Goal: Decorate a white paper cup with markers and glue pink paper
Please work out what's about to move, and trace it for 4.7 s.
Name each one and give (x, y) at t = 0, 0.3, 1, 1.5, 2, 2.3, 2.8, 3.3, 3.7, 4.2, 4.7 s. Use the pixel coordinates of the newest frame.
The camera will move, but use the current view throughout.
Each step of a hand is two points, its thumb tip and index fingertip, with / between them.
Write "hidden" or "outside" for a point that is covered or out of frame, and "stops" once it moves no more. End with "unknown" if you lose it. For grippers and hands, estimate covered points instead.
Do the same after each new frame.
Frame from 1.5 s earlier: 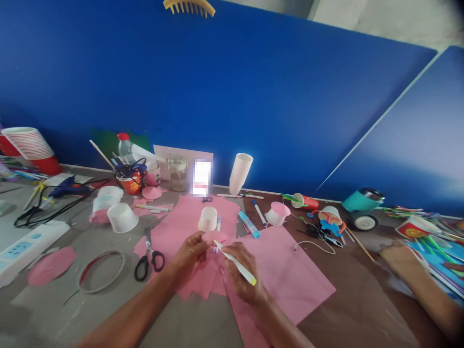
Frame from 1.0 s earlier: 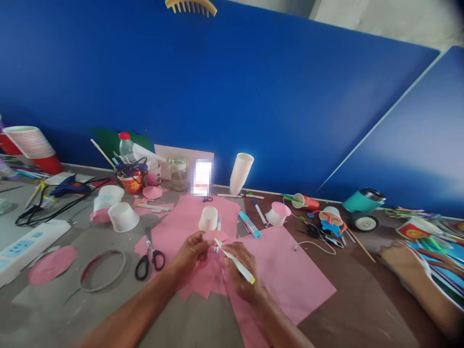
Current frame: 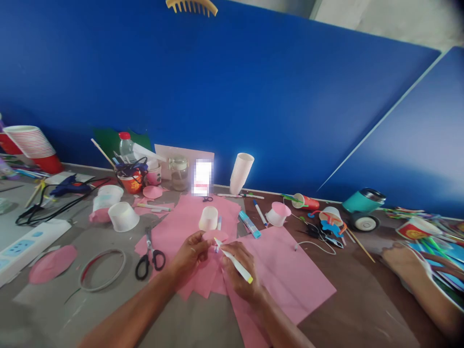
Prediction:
white marker with yellow end: (235, 262) (235, 262) (239, 260) (239, 260) (236, 262) (246, 255) (244, 243) (248, 243) (248, 242) (245, 246) (244, 247)
small pink paper circle: (212, 236) (213, 236) (213, 236) (213, 236) (213, 235) (214, 236) (215, 237) (222, 241) (224, 243) (222, 251) (221, 253)
left hand: (215, 240)/(208, 243) (214, 239)/(207, 243) (214, 239)/(210, 242) (214, 239)/(210, 242) (214, 238)/(209, 242) (213, 239)/(209, 243) (214, 241)/(206, 245) (217, 248)/(217, 247) (217, 247)/(216, 250) (219, 250)/(213, 257) (220, 250)/(216, 257)
right hand: (227, 258)/(220, 250) (227, 259)/(220, 251) (230, 255)/(223, 248) (230, 256)/(223, 248) (228, 257)/(221, 249) (239, 251)/(235, 238) (233, 241)/(233, 226) (235, 239)/(235, 229) (235, 238)/(235, 230) (232, 242)/(230, 233) (230, 244)/(228, 235)

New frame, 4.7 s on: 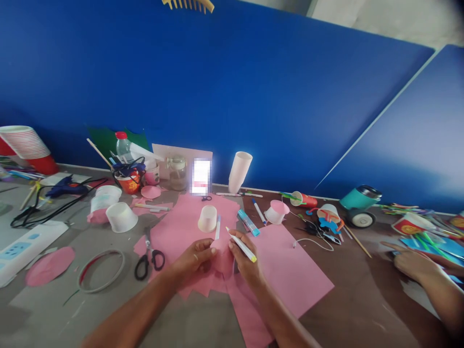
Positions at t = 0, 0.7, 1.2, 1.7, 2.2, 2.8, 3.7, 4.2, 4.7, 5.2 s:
white marker with yellow end: (243, 246) (240, 248) (250, 251) (244, 256) (244, 256) (245, 254) (249, 254) (245, 244) (245, 247) (257, 258)
small pink paper circle: (220, 252) (220, 253) (217, 244) (217, 243) (218, 244) (218, 244) (217, 242) (219, 240) (223, 254) (222, 251)
left hand: (219, 250)/(215, 256) (221, 255)/(219, 253) (218, 248)/(210, 250) (218, 247)/(211, 251) (219, 249)/(210, 253) (219, 250)/(210, 253) (217, 248)/(208, 250) (215, 247)/(211, 247) (217, 248)/(215, 254) (219, 246)/(211, 252)
right hand: (230, 243)/(227, 234) (227, 245)/(225, 236) (248, 246)/(234, 237) (238, 250)/(232, 247) (237, 249)/(231, 247) (239, 249)/(232, 248) (243, 246)/(236, 245) (234, 239)/(233, 230) (230, 243)/(229, 238) (250, 248)/(241, 235)

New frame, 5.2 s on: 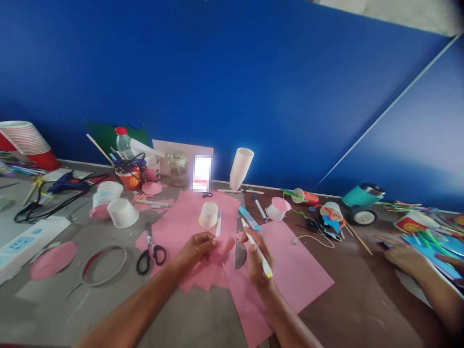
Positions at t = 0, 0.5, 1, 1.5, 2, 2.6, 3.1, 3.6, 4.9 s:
white marker with yellow end: (258, 253) (247, 255) (248, 256) (246, 256) (245, 255) (245, 255) (243, 256) (247, 255) (249, 256)
right hand: (251, 244)/(241, 230) (240, 248)/(232, 244) (238, 246)/(231, 248) (236, 246)/(230, 247) (235, 246)/(229, 247) (235, 246)/(229, 247) (234, 247)/(227, 249) (237, 245)/(231, 246) (237, 246)/(232, 253)

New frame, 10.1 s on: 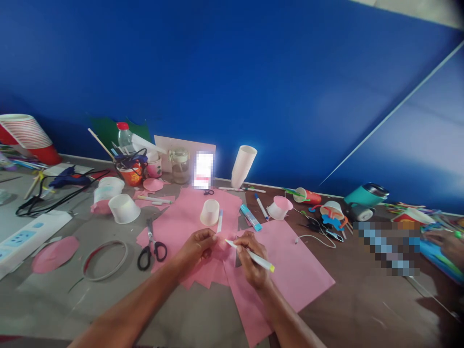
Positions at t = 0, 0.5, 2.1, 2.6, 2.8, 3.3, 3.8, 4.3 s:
white marker with yellow end: (251, 254) (249, 256) (249, 242) (253, 238) (255, 238) stops
small pink paper circle: (223, 245) (223, 245) (223, 242) (226, 240) (227, 240) (229, 233) (228, 236) (229, 237)
right hand: (239, 246)/(234, 247) (238, 247)/(232, 250) (235, 234)/(234, 225) (238, 233)/(237, 225) (239, 232)/(238, 224) (241, 229)/(244, 223) stops

